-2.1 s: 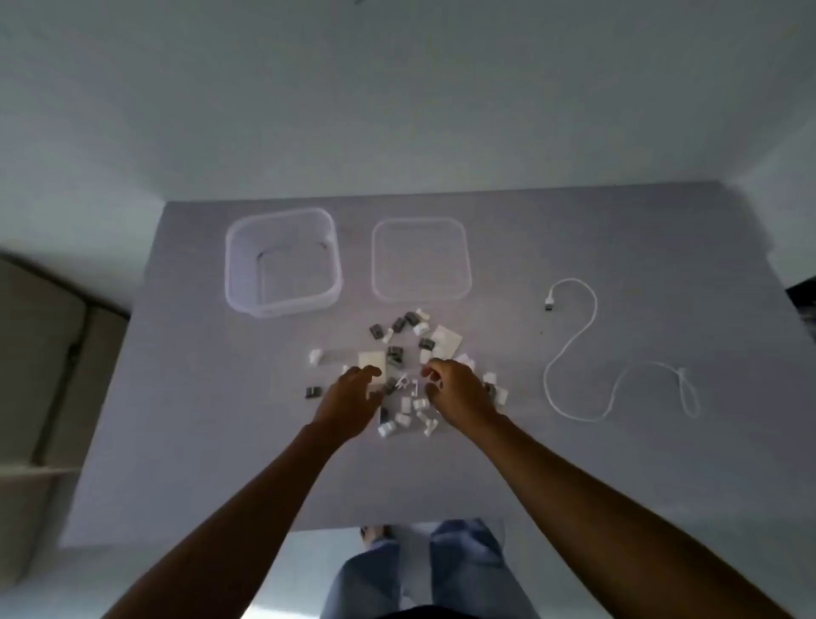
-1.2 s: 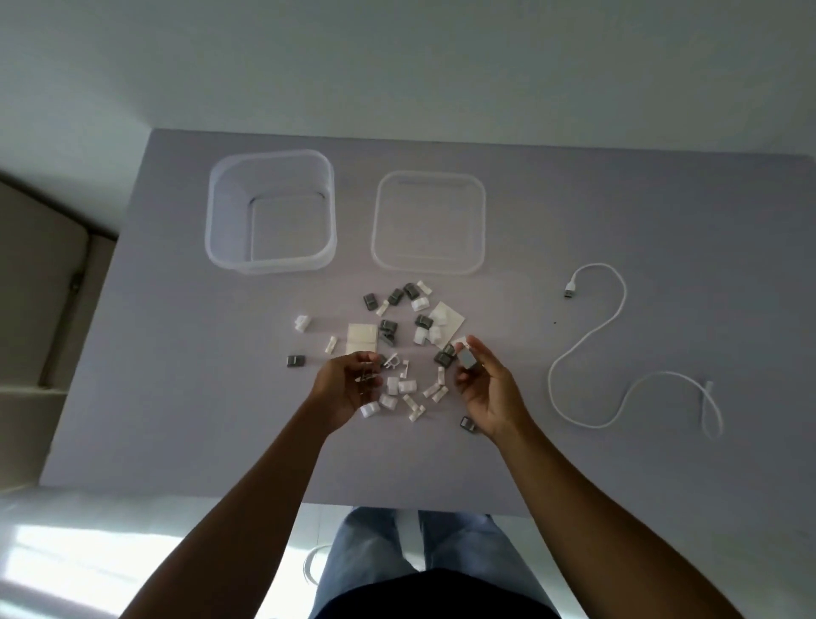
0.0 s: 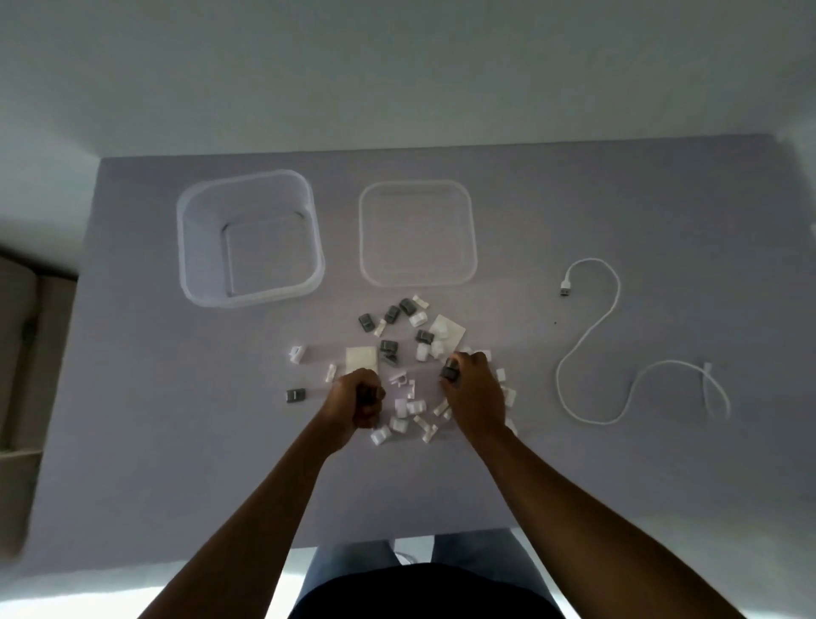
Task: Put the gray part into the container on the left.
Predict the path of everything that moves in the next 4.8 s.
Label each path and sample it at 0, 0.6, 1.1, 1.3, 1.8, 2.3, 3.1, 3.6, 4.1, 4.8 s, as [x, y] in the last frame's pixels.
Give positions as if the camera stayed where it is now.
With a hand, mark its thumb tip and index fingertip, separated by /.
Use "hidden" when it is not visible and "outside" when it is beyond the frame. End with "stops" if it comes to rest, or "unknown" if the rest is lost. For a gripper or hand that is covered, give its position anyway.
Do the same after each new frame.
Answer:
gray plastic clip: [366, 322] [366, 322] [366, 322] [366, 322] [366, 322] [366, 322] [366, 322] [369, 325] [357, 318] [318, 329]
gray plastic clip: [389, 346] [389, 346] [389, 346] [392, 349] [380, 340] [366, 349] [333, 356] hidden hidden hidden
gray plastic clip: [367, 394] [380, 364] hidden hidden hidden hidden hidden hidden hidden hidden
gray plastic clip: [450, 373] [449, 377] [465, 360] [465, 368] hidden hidden hidden hidden hidden hidden
left hand: [373, 387]/[373, 392] [374, 356]/[383, 356] [399, 368]/[388, 335] [402, 366]/[392, 343] [399, 340]/[389, 349] [366, 344]/[369, 345] [352, 345]/[365, 337] [370, 304]/[352, 321] [369, 306]/[363, 316] [313, 315]/[333, 323]
right hand: [442, 378]/[452, 362] [435, 381]/[449, 366] [472, 351]/[452, 346] [462, 343]/[453, 363] [429, 332]/[429, 332] [437, 325]/[428, 330] [423, 344]/[405, 342] [408, 302]/[414, 310] [402, 296]/[401, 301] [392, 300]/[405, 325]

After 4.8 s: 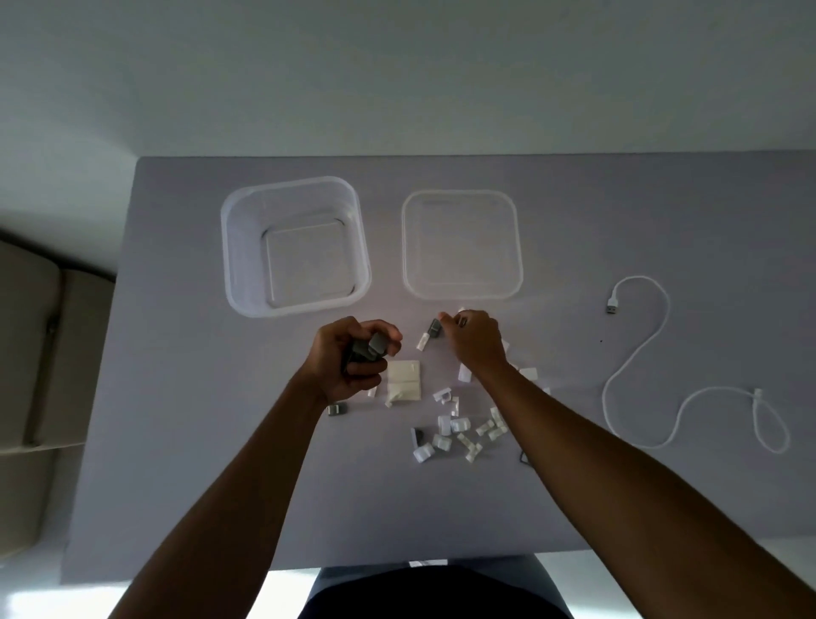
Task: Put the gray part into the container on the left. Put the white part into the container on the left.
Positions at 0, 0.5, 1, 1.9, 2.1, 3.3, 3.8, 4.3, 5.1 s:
clear plastic container: [296, 246] [296, 246] [296, 246] [296, 246] [296, 246] [330, 278] [335, 285] [328, 288] [328, 288]
gray plastic clip: [337, 410] [326, 392] [316, 374] hidden hidden hidden hidden hidden hidden
gray plastic clip: [435, 328] [437, 323] [385, 308] hidden hidden hidden hidden hidden hidden
left hand: [376, 330]/[398, 340] [345, 402]/[333, 396] [320, 362]/[313, 371] [289, 317]/[286, 319] [299, 327]/[294, 323] [262, 291]/[273, 309] [262, 297]/[273, 315] [333, 314]/[321, 297] [446, 405]/[451, 410]
right hand: [444, 313]/[457, 339] [435, 321]/[446, 334] [383, 298]/[387, 321] [351, 307]/[368, 308] [345, 317]/[363, 317] [319, 329]/[305, 296] [321, 334]/[312, 314] [380, 312]/[374, 287] [539, 459]/[543, 443]

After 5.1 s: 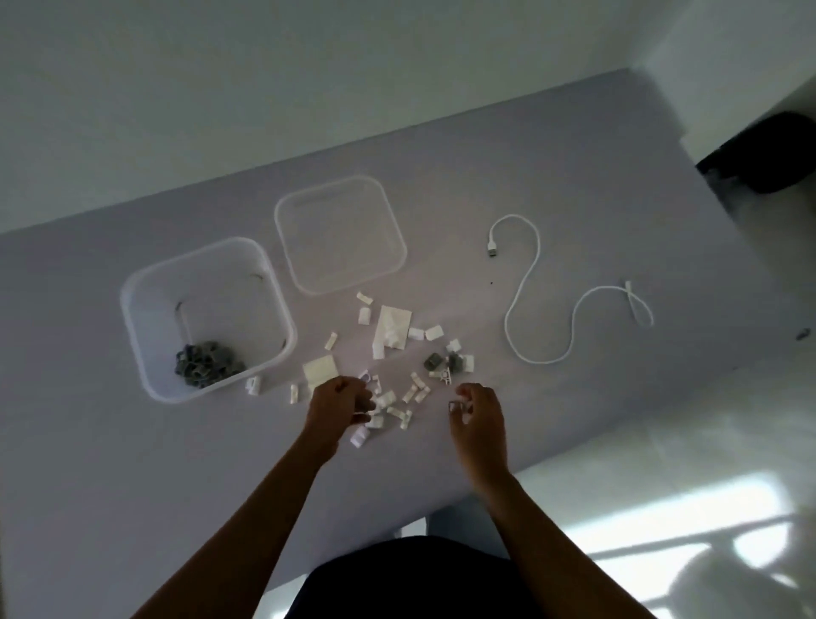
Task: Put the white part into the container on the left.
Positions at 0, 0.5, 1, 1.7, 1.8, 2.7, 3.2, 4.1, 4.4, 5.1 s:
clear plastic container: [209, 319] [209, 319] [209, 319] [209, 319] [209, 319] [209, 319] [225, 315] [211, 319] stops
gray plastic clip: [456, 407] [456, 407] [456, 407] [455, 406] [437, 395] hidden hidden hidden hidden hidden
gray plastic clip: [454, 364] [457, 369] [495, 383] hidden hidden hidden hidden hidden hidden hidden
left hand: [360, 389]/[367, 392] [440, 358]/[422, 363] [431, 353]/[423, 359] [297, 312]/[295, 338] [245, 312]/[245, 332] [175, 343]/[173, 337] [139, 349]/[158, 352] [259, 378]/[254, 383] [275, 418]/[242, 390] [279, 411]/[269, 392]
right hand: [456, 406]/[455, 391] [456, 371]/[455, 356] [496, 384]/[487, 376] [435, 406]/[444, 403] [418, 395]/[425, 402] [224, 327]/[221, 335] [215, 335]/[211, 325] [293, 330]/[276, 329] [313, 387]/[297, 380] [371, 402]/[355, 378]

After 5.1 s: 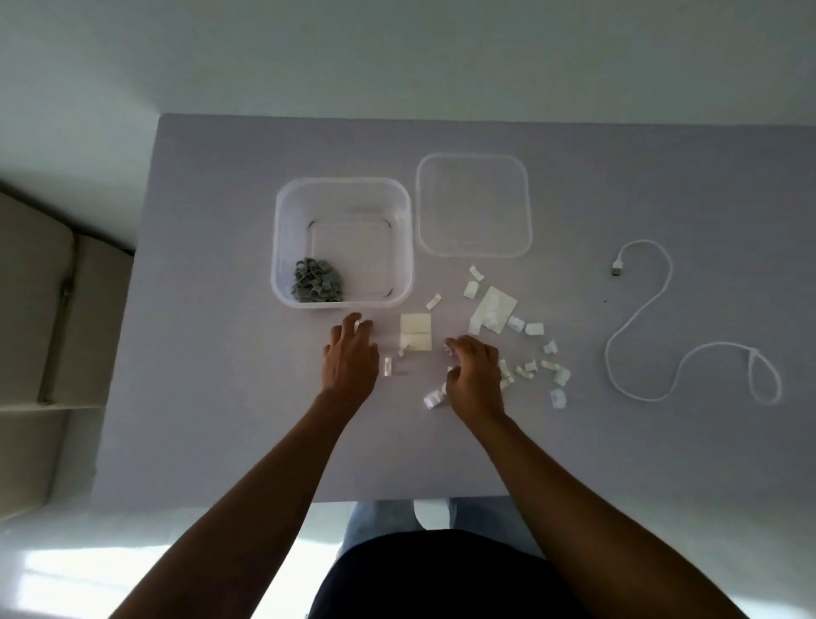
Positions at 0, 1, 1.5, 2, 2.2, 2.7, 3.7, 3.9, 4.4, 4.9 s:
white plastic clip: hidden hidden [428, 375] [423, 352] [424, 363] hidden hidden hidden hidden hidden
white plastic clip: hidden [447, 368] [447, 368] [447, 368] [447, 368] [447, 368] [465, 338] [473, 324] hidden hidden
left hand: [372, 348]/[367, 328] [448, 399]/[435, 387] [420, 368]/[424, 385] [435, 347]/[435, 354] [437, 355]/[435, 353] [448, 327]/[443, 352] [466, 330]/[460, 333] [476, 314]/[498, 314] [491, 302]/[477, 323] [485, 319]/[467, 321]
right hand: [459, 371]/[450, 344] [475, 364]/[476, 352] [471, 383]/[476, 391] [456, 393]/[457, 390] [472, 378]/[473, 378] [499, 365]/[496, 391] [540, 366]/[542, 375] [565, 353]/[549, 354] [546, 320]/[543, 319] [539, 320]/[545, 321]

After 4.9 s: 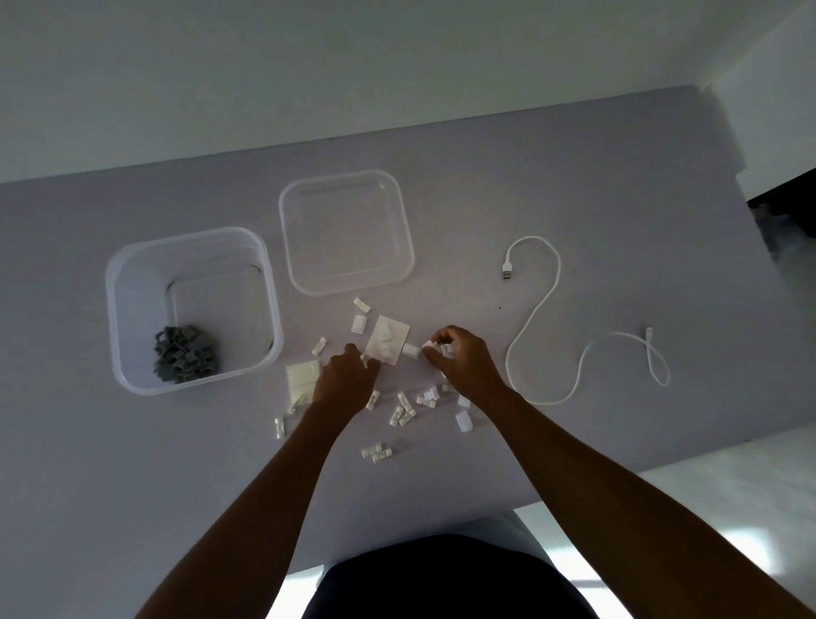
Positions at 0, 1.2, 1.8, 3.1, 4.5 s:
white plastic clip: [411, 351] [449, 330] [406, 322] hidden hidden
left hand: [372, 356]/[357, 360] [408, 342]/[386, 335] [355, 327]/[349, 344] [199, 307]/[194, 320] [314, 312]/[296, 305]
right hand: [427, 347]/[435, 345] [446, 332]/[453, 333] [401, 327]/[393, 336] [241, 323]/[224, 322] [440, 343]/[428, 334]

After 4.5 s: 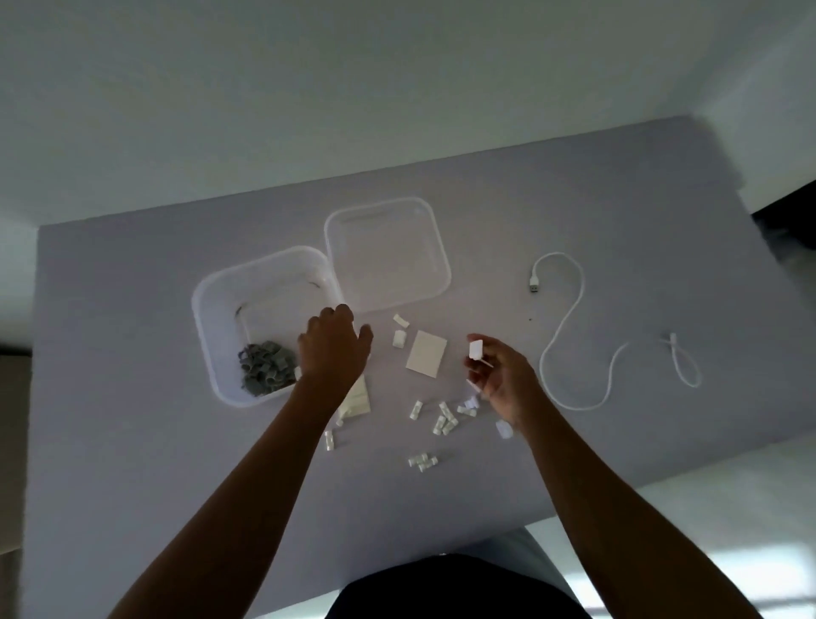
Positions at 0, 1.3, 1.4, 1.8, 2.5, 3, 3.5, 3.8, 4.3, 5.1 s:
white plastic clip: [399, 338] [455, 394] hidden hidden hidden hidden hidden hidden hidden hidden
white plastic clip: [505, 429] [505, 429] [505, 429] [507, 431] [511, 434] [510, 437] [359, 335] [274, 322] [266, 332] hidden
white plastic clip: [506, 407] [506, 407] [506, 407] [508, 406] [591, 416] [585, 399] [462, 330] [362, 318] hidden hidden
left hand: [369, 325]/[351, 320] [458, 365]/[470, 380] [477, 375]/[469, 393] [485, 398]/[471, 396] [517, 430]/[518, 419] [513, 435]/[514, 420] [356, 341]/[367, 344] [269, 297]/[276, 319] [266, 312]/[273, 316] [322, 321]/[328, 339]
right hand: [485, 352]/[473, 344] [561, 394]/[552, 391] [565, 395]/[552, 404] [499, 413]/[512, 409] [588, 409]/[587, 414] [580, 393]/[573, 404] [454, 316]/[442, 332] [346, 309]/[339, 324] [314, 358]/[322, 359] [423, 338]/[405, 339]

